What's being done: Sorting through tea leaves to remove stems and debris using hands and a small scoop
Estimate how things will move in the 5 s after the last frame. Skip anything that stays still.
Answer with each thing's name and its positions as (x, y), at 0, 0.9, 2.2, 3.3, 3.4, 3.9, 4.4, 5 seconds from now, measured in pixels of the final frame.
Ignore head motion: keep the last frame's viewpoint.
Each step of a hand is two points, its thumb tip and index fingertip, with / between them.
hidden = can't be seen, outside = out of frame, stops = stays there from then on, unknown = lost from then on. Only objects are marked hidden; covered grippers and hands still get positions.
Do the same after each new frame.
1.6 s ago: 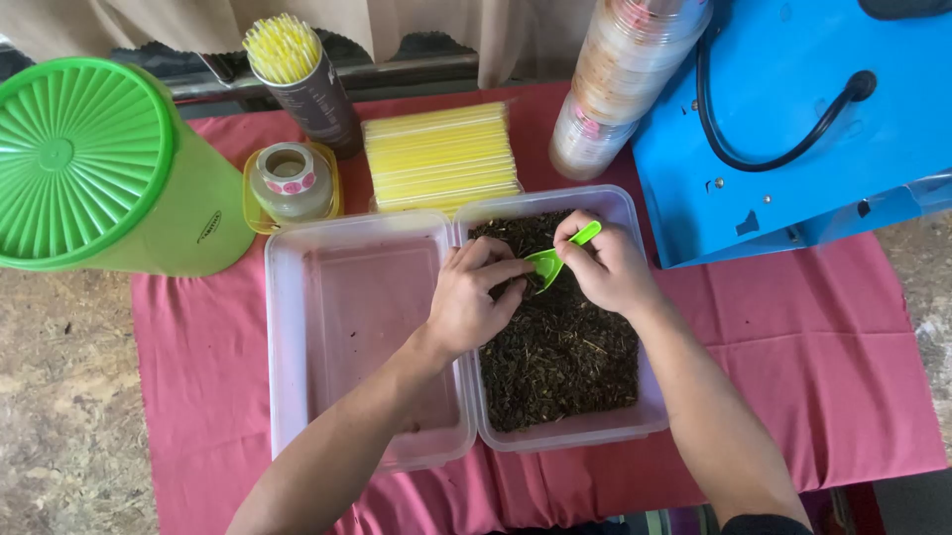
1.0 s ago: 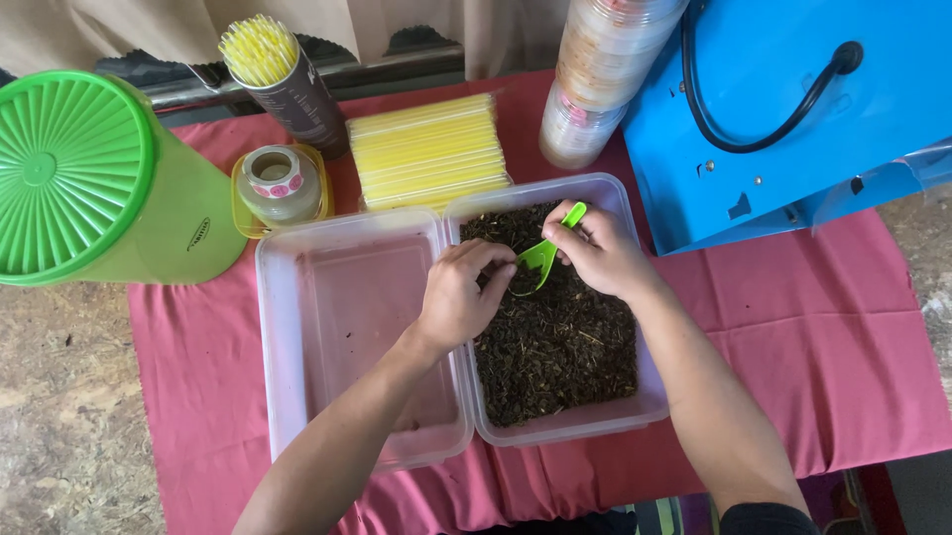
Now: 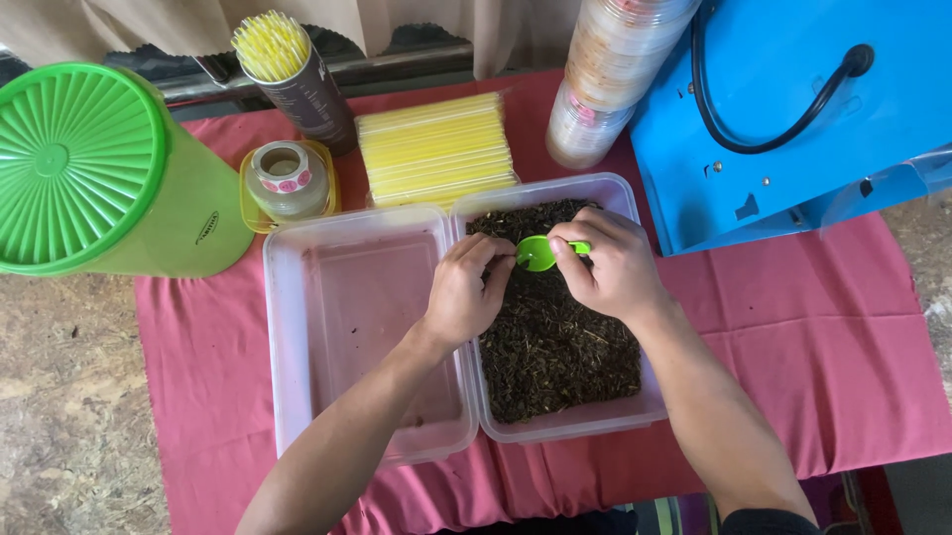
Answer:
small green plastic scoop: (547, 251) (533, 249) (524, 249) (502, 251) (537, 246) (531, 241) (541, 252) (539, 236)
thin brown tea stem: hidden hidden (434, 294) (415, 328) hidden hidden hidden hidden
left hand: (509, 254)/(512, 251) (510, 265)/(512, 225) (433, 306)/(434, 302) (409, 319)/(410, 304) (449, 318)/(441, 291) (472, 295)/(450, 256) (477, 265)/(489, 249) (476, 266)/(486, 246)
right hand: (553, 237)/(544, 240) (531, 250)/(524, 247) (535, 232)/(531, 235) (508, 246)/(502, 234) (538, 224)/(540, 221) (536, 230)/(531, 227) (550, 230)/(548, 237) (540, 232)/(536, 231)

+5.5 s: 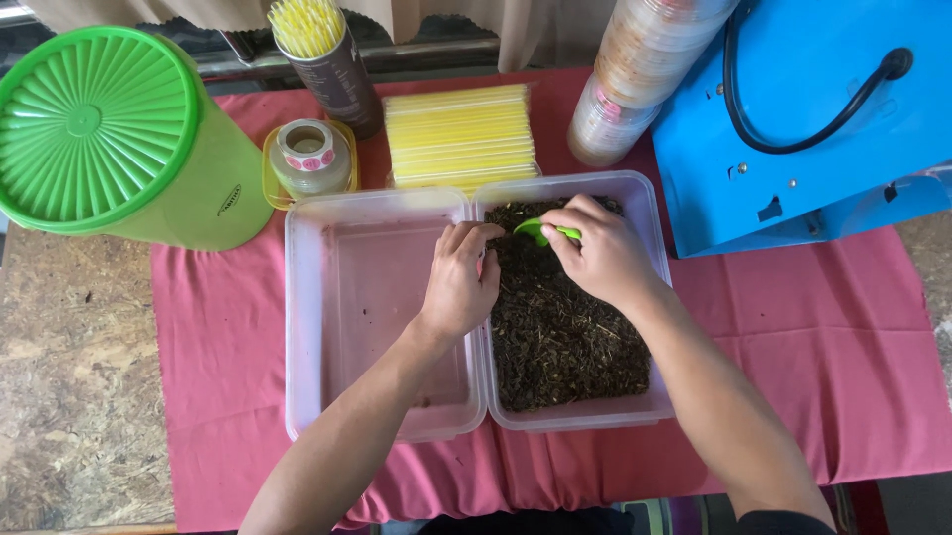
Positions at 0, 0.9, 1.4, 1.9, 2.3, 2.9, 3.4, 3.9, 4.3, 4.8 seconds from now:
small green plastic scoop: (543, 230) (557, 234) (538, 269) (531, 280) (535, 277) (542, 276) (543, 259) (524, 280) (521, 284) (533, 279)
left hand: (489, 254)/(501, 234) (492, 255)/(504, 240) (487, 254)/(503, 240) (484, 256)/(496, 247) (502, 276)/(509, 265) (503, 271)/(508, 266) (502, 271)/(507, 265) (497, 279)/(497, 273) (494, 278)/(494, 274) (497, 296)/(495, 289)
right hand: (546, 227)/(543, 224) (562, 220)/(558, 225) (541, 249)/(546, 263) (530, 251)/(538, 273) (536, 251)/(540, 268) (549, 254)/(551, 268) (543, 261)/(544, 262) (520, 278)/(523, 284) (518, 291)/(523, 287) (532, 255)/(532, 265)

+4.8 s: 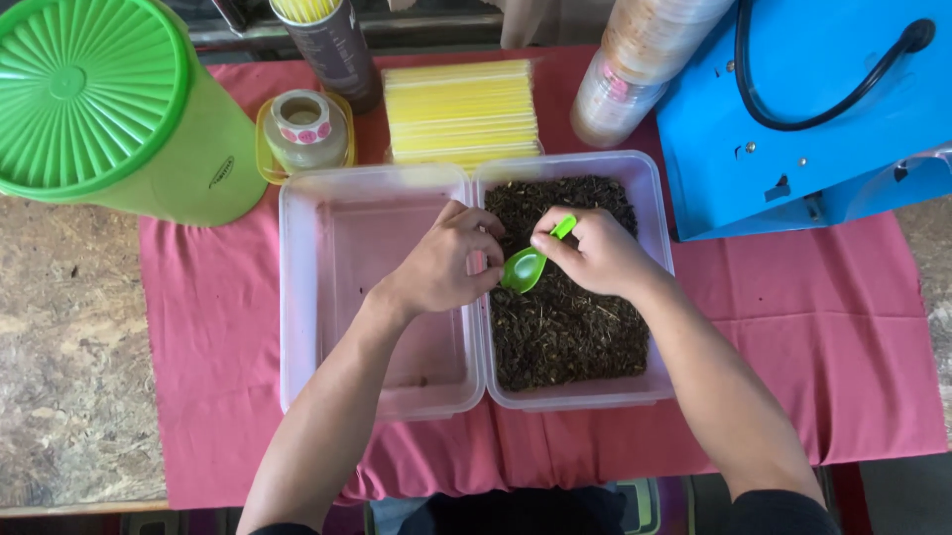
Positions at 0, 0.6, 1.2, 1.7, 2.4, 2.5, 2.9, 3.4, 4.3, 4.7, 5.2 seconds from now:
small green plastic scoop: (534, 259) (539, 253) (539, 260) (537, 239) (537, 245) (540, 242) (564, 217) (466, 237) (569, 214) (564, 227) (569, 235)
thin brown tea stem: hidden hidden hidden hidden hidden hidden (534, 236) (447, 241) hidden hidden hidden
left hand: (497, 275)/(495, 268) (496, 293)/(498, 290) (509, 271)/(506, 265) (510, 261)/(504, 256) (522, 249)/(512, 245) (520, 252)/(511, 245) (512, 241)/(506, 234) (525, 349)/(508, 351) (429, 271)/(429, 223) (458, 269)/(456, 248) (479, 271)/(472, 270)
right hand: (534, 233)/(533, 244) (541, 233)/(539, 239) (527, 261)/(528, 252) (542, 234)/(527, 234) (536, 240)/(532, 238) (535, 237)/(533, 234) (571, 200)/(568, 202) (477, 233)/(466, 223) (581, 212)/(569, 198) (577, 217)/(562, 218) (581, 228)/(580, 231)

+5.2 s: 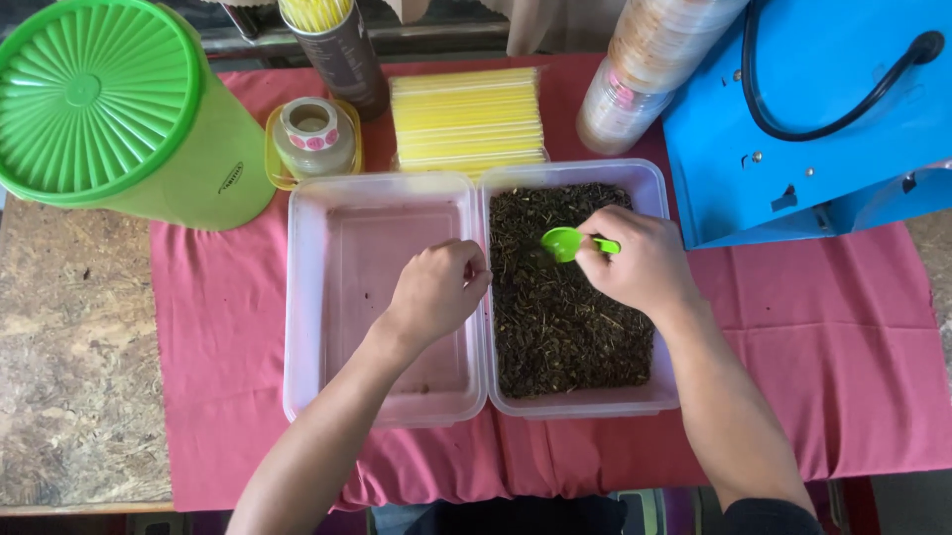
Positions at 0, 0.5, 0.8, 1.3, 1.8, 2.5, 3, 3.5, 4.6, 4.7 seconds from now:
small green plastic scoop: (574, 244) (556, 240) (557, 242) (567, 241) (560, 244) (552, 246) (574, 232) (552, 246) (561, 227) (558, 232)
right hand: (586, 237)/(585, 240) (569, 239)/(559, 239) (572, 237)/(563, 240) (582, 238)/(578, 238) (573, 240)/(564, 241) (562, 236)/(554, 233) (589, 224)/(577, 218) (564, 238)/(555, 235) stops

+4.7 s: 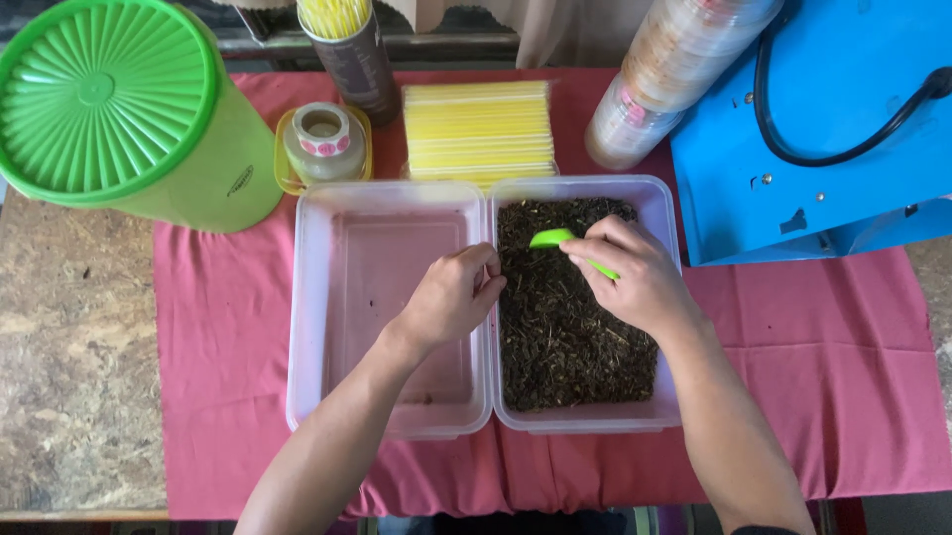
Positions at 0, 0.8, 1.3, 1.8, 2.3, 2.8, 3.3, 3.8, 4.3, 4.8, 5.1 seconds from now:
left hand: (497, 284)/(494, 277) (497, 282)/(495, 276) (497, 283)/(495, 274) (496, 283)/(495, 275) (497, 283)/(495, 277) (497, 283)/(495, 277) (498, 283)/(496, 277) (513, 276)/(512, 261) (512, 273)/(507, 271) (511, 275)/(507, 269) (506, 265)/(507, 262)
right hand: (573, 249)/(564, 251) (564, 261)/(556, 261) (568, 252)/(562, 250) (577, 238)/(575, 234) (579, 248)/(572, 247) (568, 250)/(562, 253) (584, 237)/(578, 237) (578, 240)/(573, 238) (573, 243)/(567, 240) (567, 255)/(558, 252) (570, 246)/(562, 250)

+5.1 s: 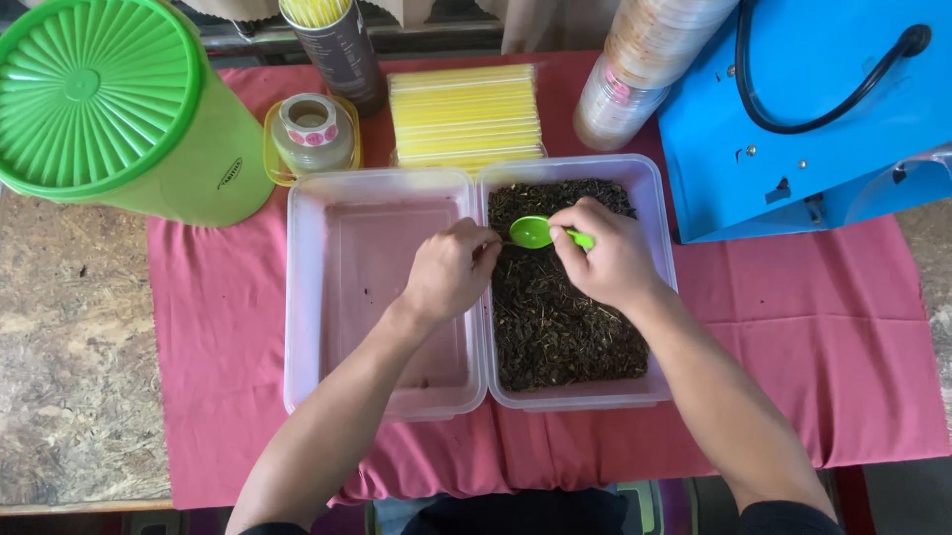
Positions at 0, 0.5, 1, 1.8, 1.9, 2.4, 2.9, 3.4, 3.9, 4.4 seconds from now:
small green plastic scoop: (546, 233) (547, 235) (549, 234) (554, 223) (551, 221) (554, 237) (550, 242) (532, 280) (552, 237) (571, 217)
thin brown tea stem: (509, 242) (449, 251) (455, 251) hidden hidden hidden hidden hidden hidden hidden
left hand: (496, 248)/(498, 246) (440, 265)/(440, 260) (444, 264)/(446, 259) (460, 262)/(460, 240) (476, 272)/(479, 252) (493, 267)/(488, 264) (493, 259)/(489, 250) (491, 262)/(492, 252) stops
right hand: (557, 225)/(550, 230) (552, 221)/(550, 220) (556, 220)/(552, 222) (561, 214)/(558, 210) (560, 215)/(559, 208) (559, 228)/(561, 228) (562, 236)/(558, 243) (544, 271)/(549, 285) (569, 231)/(568, 246) (579, 211)/(577, 218)

